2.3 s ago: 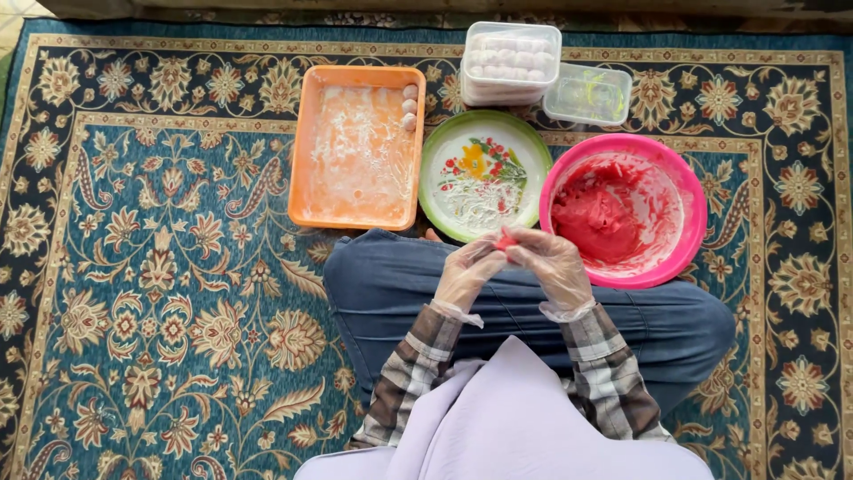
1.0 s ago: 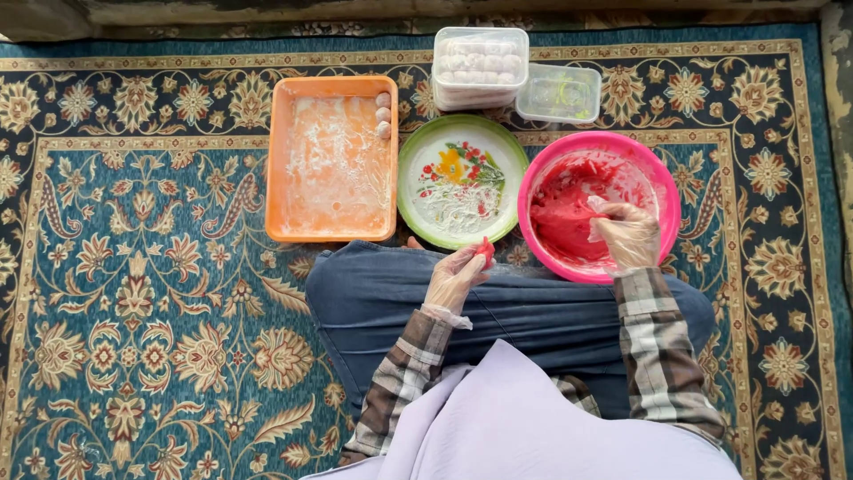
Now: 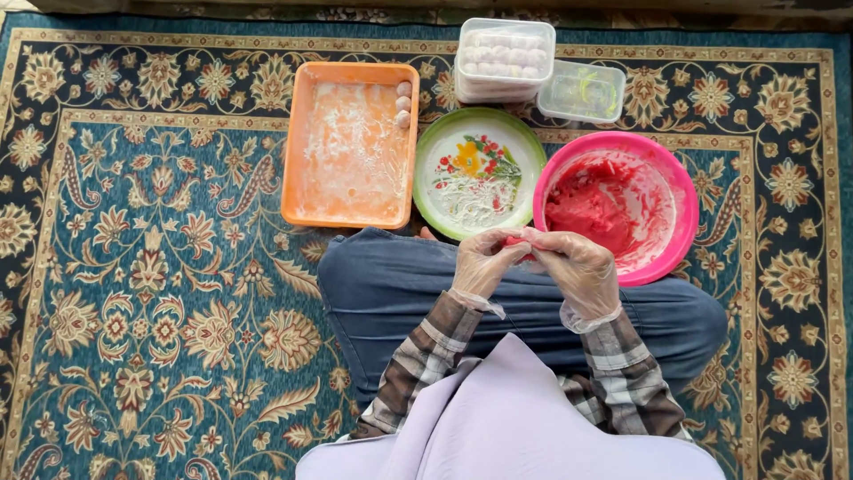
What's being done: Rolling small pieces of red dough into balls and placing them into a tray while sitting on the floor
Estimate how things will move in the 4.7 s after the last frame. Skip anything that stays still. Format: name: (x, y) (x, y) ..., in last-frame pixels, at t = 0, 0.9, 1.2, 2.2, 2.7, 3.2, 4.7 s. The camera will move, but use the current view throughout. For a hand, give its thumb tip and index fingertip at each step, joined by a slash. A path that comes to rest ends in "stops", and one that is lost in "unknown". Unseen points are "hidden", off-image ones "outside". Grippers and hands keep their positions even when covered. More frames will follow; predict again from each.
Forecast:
small piece of red dough: (517, 240) (478, 230) (497, 233) (527, 237) (508, 254) (518, 249) (520, 261)
left hand: (533, 243)/(524, 227) (484, 227)/(476, 221) (501, 232)/(496, 225) (523, 256)/(504, 212) (515, 255)/(513, 243) (503, 248)/(501, 233) (516, 255)/(507, 248)
right hand: (526, 254)/(524, 241) (612, 206)/(615, 193) (562, 254)/(587, 210) (539, 229)/(536, 213) (500, 280)/(515, 222) (513, 253)/(513, 242) (523, 269)/(527, 250)

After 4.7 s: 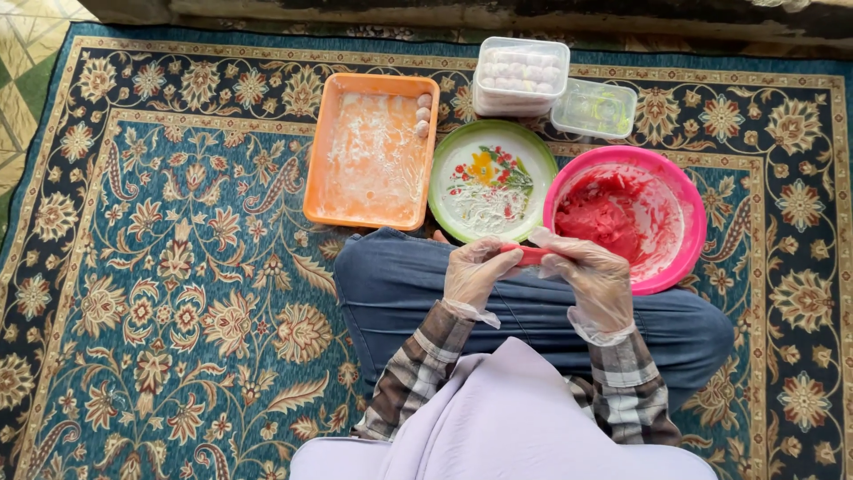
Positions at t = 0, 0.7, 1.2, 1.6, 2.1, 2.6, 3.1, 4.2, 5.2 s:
small piece of red dough: (528, 255) (525, 241) (504, 231) (506, 249) (517, 252) (526, 247) (509, 235) (524, 255) (523, 236)
left hand: (525, 250)/(517, 244) (498, 236)/(493, 231) (517, 242)/(509, 221) (521, 254)/(519, 243) (515, 249)/(511, 243) (505, 243)/(503, 239) (519, 247)/(512, 227) (516, 250)/(511, 246) (523, 245)/(521, 226)
right hand: (531, 260)/(535, 243) (575, 235)/(581, 224) (515, 268)/(522, 214) (498, 262)/(502, 238) (531, 266)/(530, 244) (552, 246)/(561, 229) (517, 252)/(515, 222) (523, 262)/(528, 247) (530, 252)/(532, 218)

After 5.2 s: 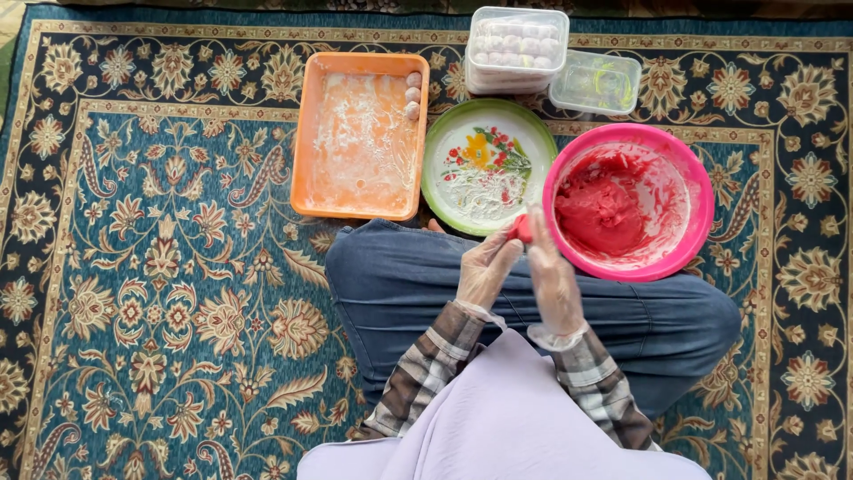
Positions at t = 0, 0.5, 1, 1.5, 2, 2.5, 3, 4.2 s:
small piece of red dough: (521, 231) (518, 248) (515, 254) (517, 247) (528, 229) (519, 249) (530, 253) (511, 227)
left hand: (521, 240)/(519, 218) (519, 247)/(518, 234) (513, 249)/(510, 242) (490, 240)/(485, 235) (527, 246)/(516, 217) (526, 258)/(517, 235) (520, 254)/(511, 245) (515, 241)/(506, 220)
right hand: (529, 249)/(530, 211) (499, 266)/(516, 218) (511, 260)/(515, 244) (551, 259)/(555, 231) (534, 249)/(545, 206) (509, 257)/(526, 217) (533, 258)/(541, 242) (518, 255)/(512, 218)

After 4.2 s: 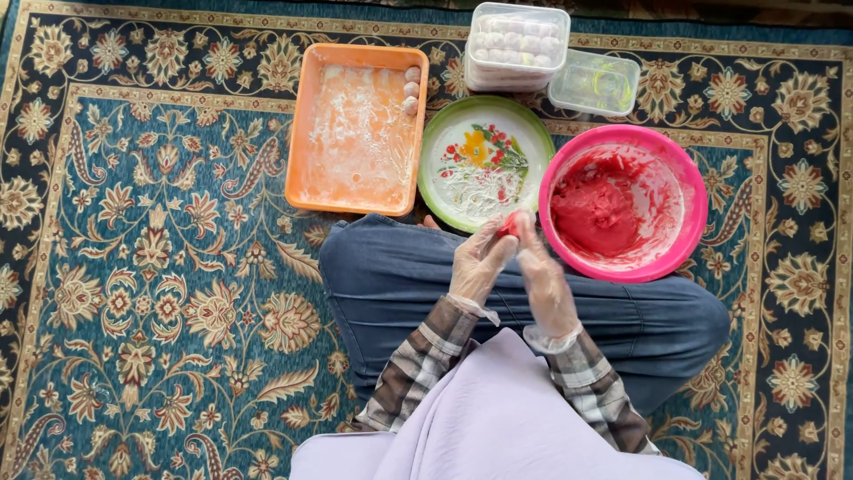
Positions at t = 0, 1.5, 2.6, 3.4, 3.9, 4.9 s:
small piece of red dough: (510, 225) (522, 245) (512, 236) (522, 235) (522, 216) (512, 221)
left hand: (514, 240)/(505, 218) (486, 236)/(481, 233) (511, 242)/(506, 225) (490, 229)/(482, 224) (499, 223)/(494, 214) (503, 219)/(492, 209)
right hand: (518, 253)/(512, 216) (559, 248)/(567, 229) (502, 246)/(514, 216) (553, 231)/(564, 217) (536, 222)/(542, 202) (515, 221)/(523, 203)

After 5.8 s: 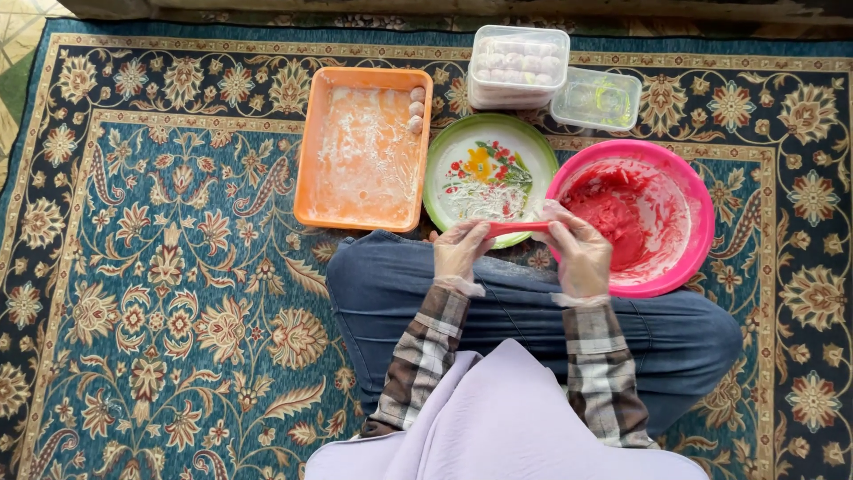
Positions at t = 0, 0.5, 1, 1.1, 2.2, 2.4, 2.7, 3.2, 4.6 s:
small piece of red dough: (516, 228) (493, 226) (510, 248) (512, 248) (512, 223) (500, 230) (502, 238) (515, 252) (509, 228)
left hand: (488, 222)/(481, 219) (499, 227)/(497, 215) (511, 242)/(505, 236) (509, 241)/(502, 236) (499, 227)/(497, 220) (509, 233)/(505, 219) (492, 231)/(496, 222) (513, 248)/(506, 239) (517, 238)/(509, 213)
right hand: (546, 220)/(553, 206) (539, 236)/(523, 213) (511, 244)/(514, 233) (516, 243)/(520, 233) (526, 236)/(531, 211) (510, 250)/(517, 213) (523, 243)/(541, 206) (509, 257)/(514, 238) (511, 247)/(517, 213)

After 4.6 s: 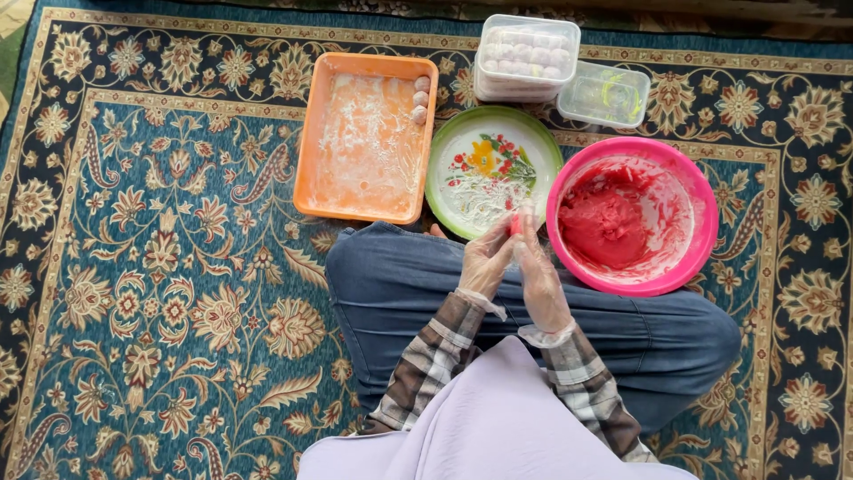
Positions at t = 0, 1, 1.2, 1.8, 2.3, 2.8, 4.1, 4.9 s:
small piece of red dough: (516, 224) (526, 246) (526, 245) (525, 222) (513, 237) (514, 246) (514, 231) (515, 251)
left hand: (523, 234)/(516, 209) (511, 239)/(506, 233) (504, 237)/(499, 232) (513, 230)/(508, 219) (518, 241)/(510, 224) (520, 247)/(515, 238) (520, 239)/(512, 213) (509, 244)/(504, 236)
right hand: (518, 243)/(526, 209) (541, 245)/(551, 228) (553, 243)/(565, 227) (536, 237)/(540, 211) (509, 249)/(529, 212) (509, 255)/(514, 238) (521, 265)/(527, 210) (518, 256)/(523, 243)

